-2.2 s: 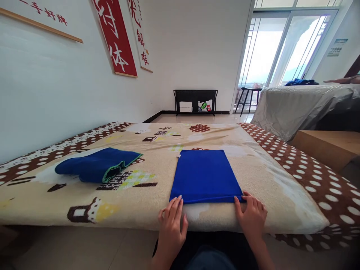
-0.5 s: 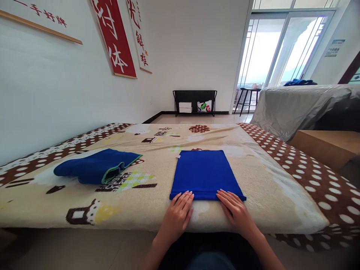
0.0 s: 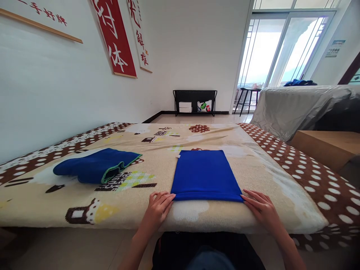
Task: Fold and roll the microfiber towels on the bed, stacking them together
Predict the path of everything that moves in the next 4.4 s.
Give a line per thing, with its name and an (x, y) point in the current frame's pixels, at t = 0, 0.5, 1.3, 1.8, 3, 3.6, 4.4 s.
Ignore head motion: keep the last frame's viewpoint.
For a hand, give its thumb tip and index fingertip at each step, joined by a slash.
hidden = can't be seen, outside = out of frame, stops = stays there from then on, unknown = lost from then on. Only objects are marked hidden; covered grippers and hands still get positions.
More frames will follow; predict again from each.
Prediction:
left hand: (171, 201)/(177, 196) (166, 203)/(173, 198) (185, 213)/(196, 206) (184, 207)/(193, 201) (201, 205)/(206, 196) (189, 202)/(197, 190) (172, 203)/(178, 194)
right hand: (246, 203)/(241, 196) (250, 202)/(246, 200) (227, 215)/(217, 207) (224, 205)/(219, 203) (208, 202)/(204, 194) (215, 200)/(210, 190) (240, 207)/(235, 197)

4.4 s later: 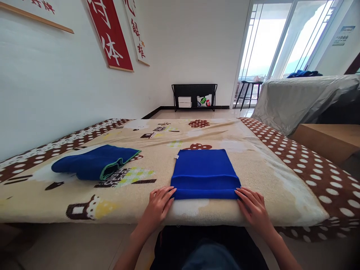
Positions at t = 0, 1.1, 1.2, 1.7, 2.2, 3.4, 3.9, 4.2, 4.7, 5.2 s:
left hand: (171, 199)/(177, 190) (172, 194)/(180, 187) (172, 191)/(178, 185) (170, 196)/(175, 191) (195, 194)/(198, 184) (174, 199)/(181, 187) (171, 193)/(180, 185) (167, 200)/(175, 196) (195, 201)/(205, 191) (178, 197)/(181, 188)
right hand: (240, 202)/(235, 192) (241, 196)/(237, 188) (241, 194)/(238, 187) (242, 190)/(240, 189) (217, 193)/(215, 182) (240, 197)/(236, 186) (242, 192)/(235, 185) (246, 200)/(239, 196) (218, 198)/(210, 189) (229, 192)/(229, 184)

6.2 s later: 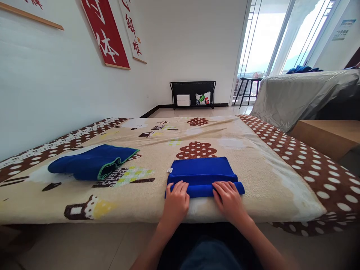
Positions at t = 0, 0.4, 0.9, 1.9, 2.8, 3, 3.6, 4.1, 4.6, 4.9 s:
left hand: (186, 192)/(191, 184) (190, 188)/(189, 181) (201, 188)/(202, 180) (192, 181)/(193, 174) (171, 192)/(180, 185) (171, 192)/(180, 187) (198, 196)/(205, 185) (170, 191)/(173, 185) (174, 173)/(173, 172) (173, 172)/(172, 173)
right hand: (215, 190)/(212, 184) (211, 188)/(214, 179) (208, 186)/(204, 180) (213, 178)/(213, 172) (235, 189)/(229, 182) (236, 187)/(230, 184) (208, 194)/(202, 185) (230, 189)/(230, 181) (224, 167)/(225, 167) (227, 165)/(226, 166)

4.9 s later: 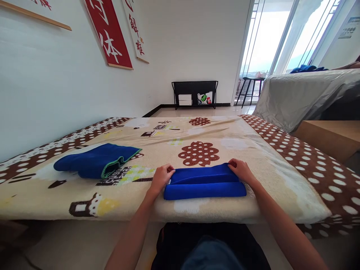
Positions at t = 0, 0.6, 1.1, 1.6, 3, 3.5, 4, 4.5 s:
left hand: (175, 171)/(174, 172) (174, 165)/(173, 167) (206, 192)/(209, 181) (178, 190)/(179, 181) (199, 187)/(202, 180) (171, 183)/(175, 176) (173, 190)/(181, 180) (186, 188)/(193, 179)
right hand: (229, 165)/(228, 166) (229, 164)/(228, 164) (206, 188)/(202, 177) (230, 185)/(227, 179) (204, 190)/(202, 180) (225, 187)/(225, 174) (232, 188)/(223, 178) (216, 188)/(207, 175)

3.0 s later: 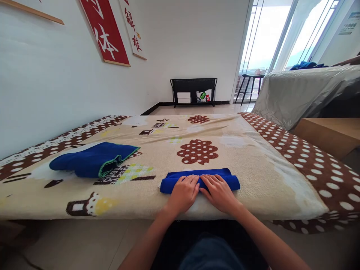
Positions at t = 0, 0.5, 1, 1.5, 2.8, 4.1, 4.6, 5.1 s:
blue microfiber towel: (200, 179) (198, 181) (199, 178) (198, 181) (198, 181) (211, 159) (215, 157) (264, 150)
left hand: (198, 186)/(201, 178) (169, 181)/(173, 174) (171, 188)/(179, 178) (185, 187)/(192, 177) (167, 188)/(170, 177) (211, 200)/(205, 186) (213, 200)/(206, 185) (217, 209)/(213, 185)
right hand: (203, 188)/(201, 178) (224, 185)/(223, 172) (230, 185)/(222, 176) (215, 186)/(205, 174) (232, 185)/(226, 173) (212, 138)/(205, 126) (216, 137)/(213, 124) (265, 125)/(264, 108)

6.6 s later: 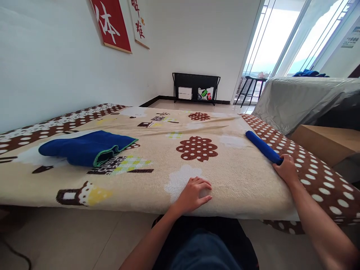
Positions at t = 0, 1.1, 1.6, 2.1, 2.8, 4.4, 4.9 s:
blue microfiber towel: (263, 147) (267, 149) (270, 148) stops
blue towel with green trim: (91, 146) (97, 143) (87, 135) (93, 113) (225, 180) (202, 162) (202, 171)
left hand: (212, 198)/(213, 192) (102, 143)/(95, 145) (60, 114)/(50, 114) (58, 69)/(53, 70) (220, 188)/(220, 188) unknown

